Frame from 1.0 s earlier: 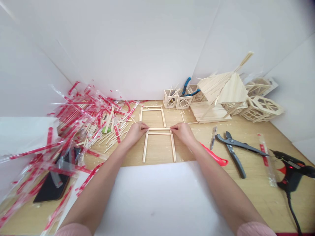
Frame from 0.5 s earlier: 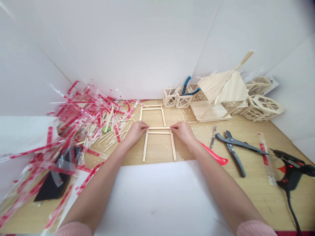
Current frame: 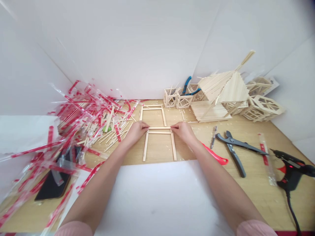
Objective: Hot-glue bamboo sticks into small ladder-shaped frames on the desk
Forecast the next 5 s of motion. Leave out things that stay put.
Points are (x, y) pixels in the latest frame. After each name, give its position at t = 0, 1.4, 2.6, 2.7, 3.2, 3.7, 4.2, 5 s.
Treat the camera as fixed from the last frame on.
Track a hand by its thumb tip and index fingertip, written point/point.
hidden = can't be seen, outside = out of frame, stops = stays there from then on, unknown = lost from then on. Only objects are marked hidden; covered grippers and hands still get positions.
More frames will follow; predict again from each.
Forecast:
pair of bamboo sticks: (159, 128) (175, 132) (197, 137) (200, 137) (209, 135) (195, 147) (199, 139) (194, 149)
red utility knife: (214, 155) (214, 155) (214, 155) (214, 155) (214, 155) (214, 155) (232, 150) (229, 151)
left hand: (149, 128)/(151, 128) (163, 133)/(167, 130) (197, 167)/(198, 153) (201, 157)/(201, 144) (199, 149)/(203, 144) (189, 150)/(190, 147) (183, 162)/(185, 160) (183, 148)/(186, 148)
right hand: (172, 128)/(170, 127) (185, 137)/(184, 137) (209, 147)/(205, 146) (212, 147)/(208, 145) (222, 148)/(218, 145) (206, 150)/(202, 151) (210, 147)/(207, 148) (206, 152)/(201, 149)

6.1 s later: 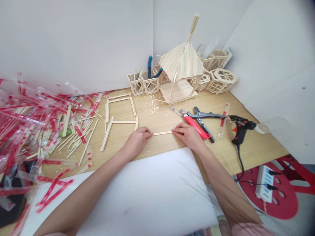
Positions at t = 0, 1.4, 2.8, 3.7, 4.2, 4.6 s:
pair of bamboo sticks: (162, 133) (162, 133) (155, 135) (159, 134) stops
black hot glue gun: (242, 126) (241, 125) (171, 138) (176, 136) (190, 135) (189, 135)
right hand: (174, 132)/(171, 132) (232, 129)/(236, 130) (167, 144)/(169, 150) (171, 142)/(177, 152) (184, 141)/(189, 148) (183, 141)/(188, 149)

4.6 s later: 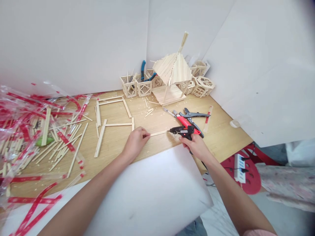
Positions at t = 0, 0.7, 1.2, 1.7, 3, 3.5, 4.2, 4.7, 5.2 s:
pair of bamboo sticks: (158, 133) (155, 134) (153, 135) (152, 135) (152, 136) (153, 135) (157, 133) (159, 133) (160, 133)
black hot glue gun: (184, 132) (171, 133) (170, 133) (168, 133) (165, 134) (168, 134) (183, 132) (188, 131) (186, 132)
left hand: (149, 136)/(151, 138) (148, 137)/(151, 137) (145, 138)/(147, 134) (145, 138)/(149, 132) stops
right hand: (180, 138)/(185, 145) (168, 140)/(173, 147) (168, 141)/(172, 147) (165, 141)/(170, 148) (162, 143)/(166, 149) (166, 142)/(169, 149) (179, 139)/(183, 145) (184, 137)/(188, 145) (183, 138)/(186, 145)

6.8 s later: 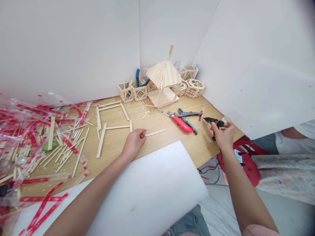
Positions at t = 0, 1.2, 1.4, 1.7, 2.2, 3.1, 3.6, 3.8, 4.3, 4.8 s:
right hand: (214, 124)/(225, 121) (166, 130)/(163, 130) (166, 130)/(164, 130) (166, 130)/(164, 130) (167, 130)/(164, 129) (167, 132)/(164, 132) (167, 132)/(165, 132) (167, 132)/(166, 131) stops

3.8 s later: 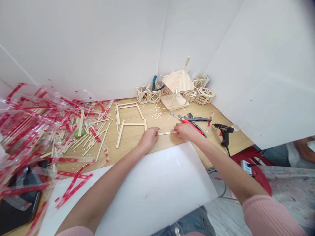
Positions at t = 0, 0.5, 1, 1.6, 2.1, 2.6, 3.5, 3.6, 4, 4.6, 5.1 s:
pair of bamboo sticks: (167, 132) (167, 133) (168, 133) (170, 134) (171, 133) (172, 134) (170, 131) (170, 132) (169, 131) (166, 128) (149, 119)
left hand: (155, 135)/(160, 130) (155, 135)/(161, 130) (156, 135)/(161, 130) (162, 137)/(165, 131) (166, 136)/(168, 133) (168, 138)/(171, 137) (168, 134)/(171, 131) (168, 134)/(170, 131) (167, 134)/(170, 131) (166, 130)/(168, 127) (148, 113)/(147, 111)
right hand: (178, 133)/(177, 132) (178, 133)/(177, 131) (180, 134)/(179, 133) (180, 135)/(178, 133) (180, 135)/(177, 133) (180, 137)/(176, 136) (172, 129)/(170, 130) (173, 129)/(170, 130) (171, 128)/(169, 129) (168, 123)/(166, 125) (154, 123)/(152, 119)

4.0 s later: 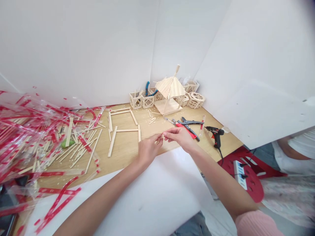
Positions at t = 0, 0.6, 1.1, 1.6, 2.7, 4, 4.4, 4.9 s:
pair of bamboo sticks: (162, 137) (159, 134) (142, 125) (121, 117) (127, 130) stops
left hand: (161, 139)/(163, 136) (160, 136)/(161, 132) (141, 120)/(140, 118) (117, 113)/(117, 111) (119, 130)/(121, 130) stops
right hand: (164, 134)/(163, 135) (161, 128)/(160, 130) (147, 129)/(145, 125) (132, 123)/(130, 122) (137, 130)/(136, 131) stops

